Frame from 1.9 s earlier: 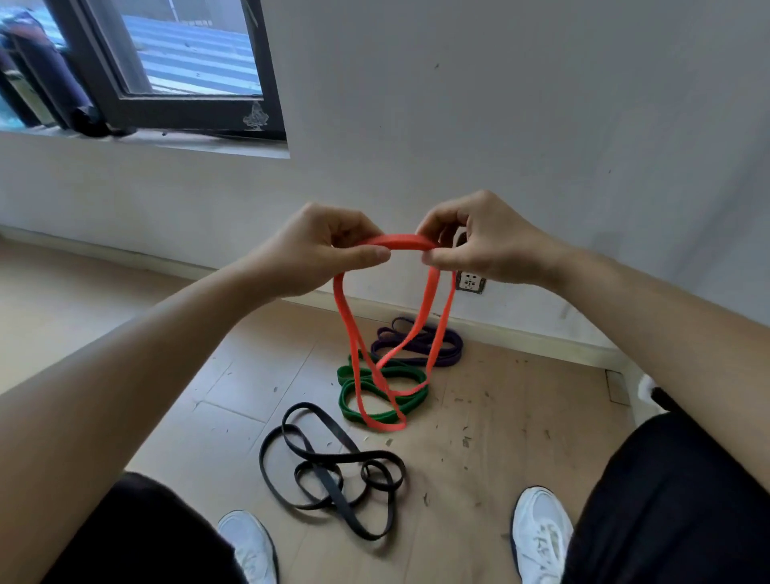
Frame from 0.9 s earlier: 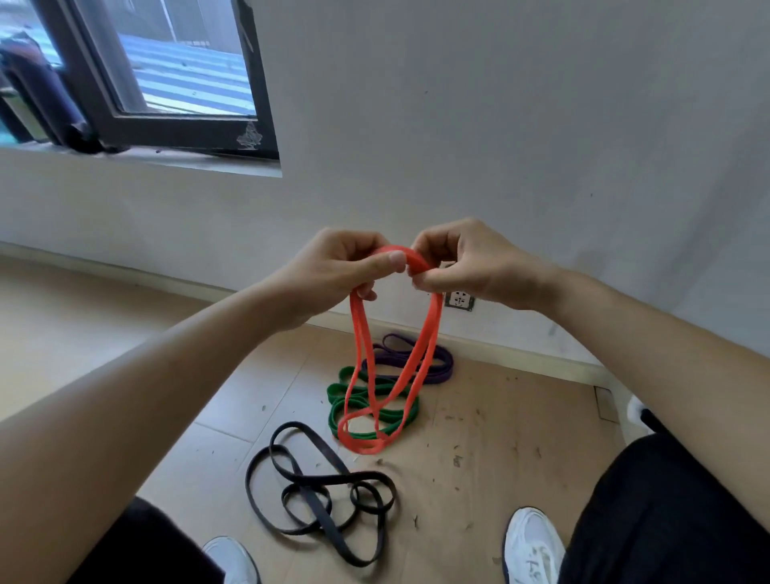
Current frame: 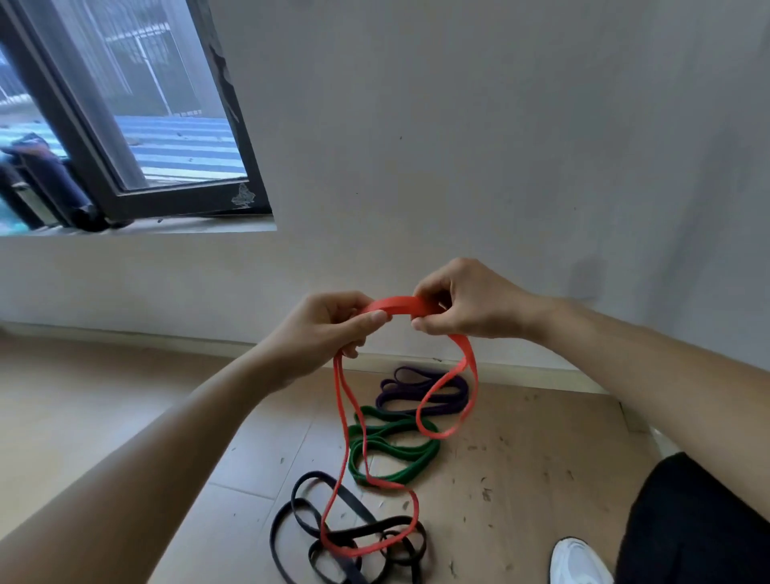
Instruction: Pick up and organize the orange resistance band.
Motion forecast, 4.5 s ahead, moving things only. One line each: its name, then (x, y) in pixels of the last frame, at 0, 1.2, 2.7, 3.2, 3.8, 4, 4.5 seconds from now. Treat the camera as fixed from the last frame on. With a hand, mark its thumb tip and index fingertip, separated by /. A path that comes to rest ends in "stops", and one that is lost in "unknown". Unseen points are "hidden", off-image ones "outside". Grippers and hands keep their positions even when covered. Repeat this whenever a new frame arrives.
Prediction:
orange resistance band: (401, 305) (311, 252) (311, 252) (363, 285) (328, 282) (321, 274) (319, 287)
left hand: (384, 315)/(389, 321) (284, 246)/(298, 251) (284, 252)/(298, 259) (347, 280)/(354, 289) (272, 262)/(285, 271) (263, 253)/(277, 264) (253, 267)/(266, 278)
right hand: (415, 323)/(421, 325) (403, 386)/(402, 385) (454, 366)/(450, 361) (356, 312)/(341, 307) (403, 330)/(397, 328) (416, 350)/(411, 352) (429, 368)/(422, 375)

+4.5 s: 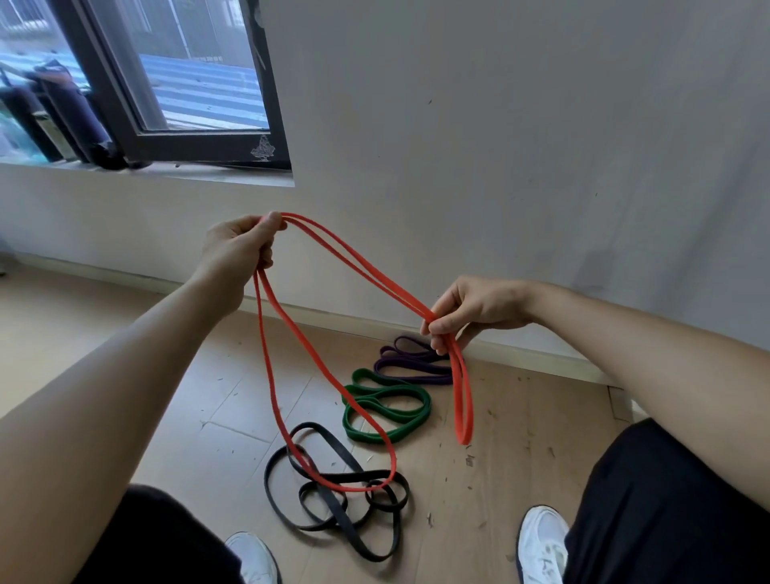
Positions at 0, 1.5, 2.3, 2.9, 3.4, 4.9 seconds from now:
orange resistance band: (337, 241) (362, 240) (346, 268) (351, 332) (328, 330) (328, 314)
left hand: (275, 214)/(286, 226) (347, 231)/(353, 246) (308, 281)/(311, 291) (399, 265)/(398, 280) (382, 293)/(381, 302) (337, 206)/(344, 229)
right hand: (434, 331)/(426, 337) (363, 275)/(351, 280) (427, 297)/(414, 318) (431, 296)/(411, 307) (441, 287)/(424, 297) (434, 260)/(437, 248)

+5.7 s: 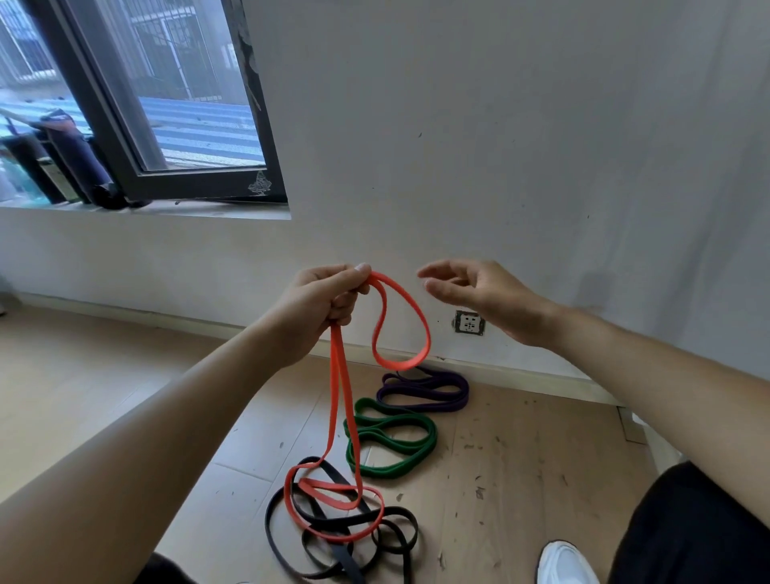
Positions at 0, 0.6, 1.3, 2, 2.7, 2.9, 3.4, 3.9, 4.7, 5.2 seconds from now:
orange resistance band: (338, 355) (393, 300) (413, 289) (444, 242) (428, 217) (438, 231) (441, 254) (398, 284) (409, 312) (424, 280)
left hand: (367, 269)/(367, 295) (398, 326)/(403, 332) (358, 304)/(363, 306) (431, 238)/(434, 235) (402, 247)/(406, 237) (420, 234)/(424, 223) (424, 212)/(429, 201) (386, 217)/(392, 192) (306, 249)/(316, 218) (317, 359)/(329, 345)
right hand: (428, 284)/(418, 277) (428, 235)/(419, 244) (554, 262)/(547, 266) (430, 266)/(418, 253) (451, 253)/(446, 253) (443, 286)/(436, 285) (404, 328)/(393, 314) (360, 344)/(351, 338) (434, 349)/(430, 340) (437, 296)/(428, 293)

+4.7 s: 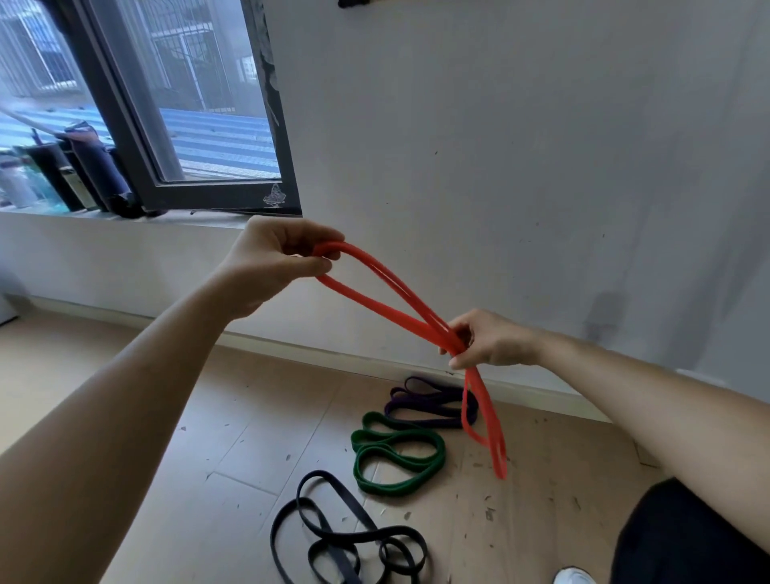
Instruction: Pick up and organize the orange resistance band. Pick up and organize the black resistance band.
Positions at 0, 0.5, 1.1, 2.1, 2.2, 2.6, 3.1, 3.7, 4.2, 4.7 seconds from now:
orange resistance band: (427, 330) (442, 298) (440, 328) (419, 330) (420, 345) (453, 355) (435, 417) (478, 482) (488, 491) (469, 494)
left hand: (328, 266)/(339, 236) (332, 374)/(345, 360) (441, 345)/(437, 343) (446, 366)/(436, 332) (467, 379)/(440, 323) (469, 376)/(467, 358) (419, 441)/(439, 399) (474, 501)/(472, 481) (478, 506)/(458, 480) (404, 516)/(404, 495)
right hand: (450, 366)/(446, 357) (456, 315)/(447, 311) (451, 348)/(441, 330) (444, 302)/(428, 291) (456, 286)/(437, 274) (518, 275)/(498, 267) (510, 392)/(499, 377) (520, 456)/(516, 444) (523, 470)/(524, 463) (485, 474)/(481, 465)

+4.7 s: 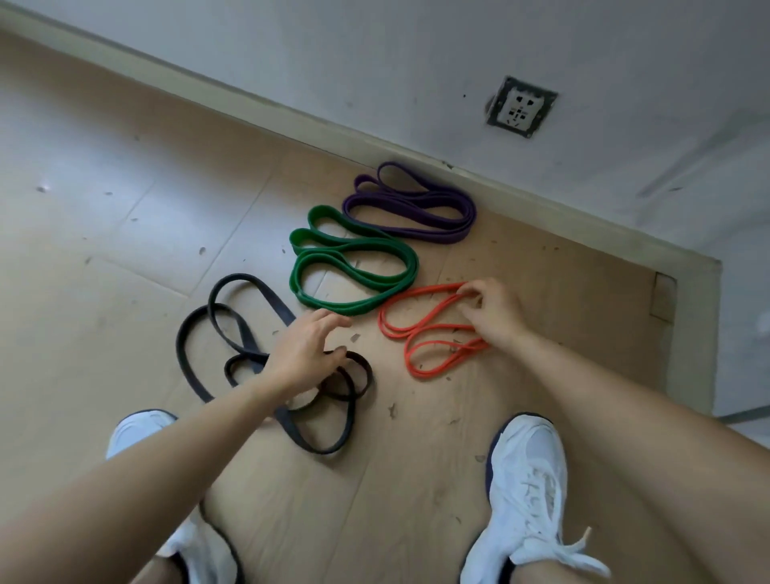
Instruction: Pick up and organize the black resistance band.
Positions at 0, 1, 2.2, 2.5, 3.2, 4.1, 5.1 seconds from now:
orange resistance band: (436, 330) (459, 368) stops
black resistance band: (255, 358) (281, 397) hidden hidden hidden hidden hidden
left hand: (346, 348)/(350, 322) (251, 401)/(244, 404) unknown
right hand: (462, 309)/(459, 298) (351, 418)/(354, 406) unknown

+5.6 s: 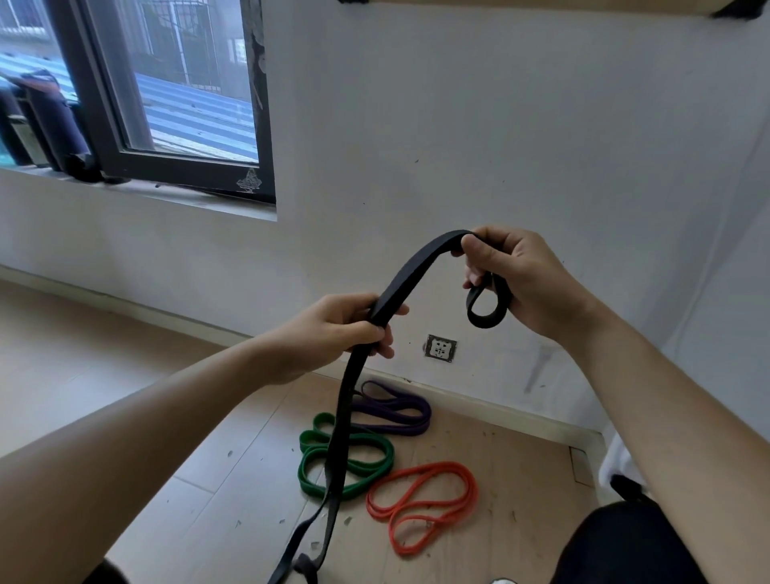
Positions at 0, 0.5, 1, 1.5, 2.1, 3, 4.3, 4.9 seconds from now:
black resistance band: (361, 352) (363, 353) (344, 351) (384, 373) (346, 364) (398, 303) (366, 246) (341, 269)
left hand: (376, 327)/(403, 314) (382, 342)/(387, 338) (382, 323)/(375, 324) (390, 348)/(403, 362) (387, 353)/(392, 320) (384, 310)/(397, 295) (351, 264)/(364, 254) (334, 297)/(341, 276)
right hand: (465, 241)/(455, 256) (465, 265)/(462, 277) (466, 268)/(479, 286) (460, 268)/(471, 289) (475, 281)/(480, 294) (400, 341)/(390, 323) (423, 350)/(423, 345) (350, 281)/(341, 280)

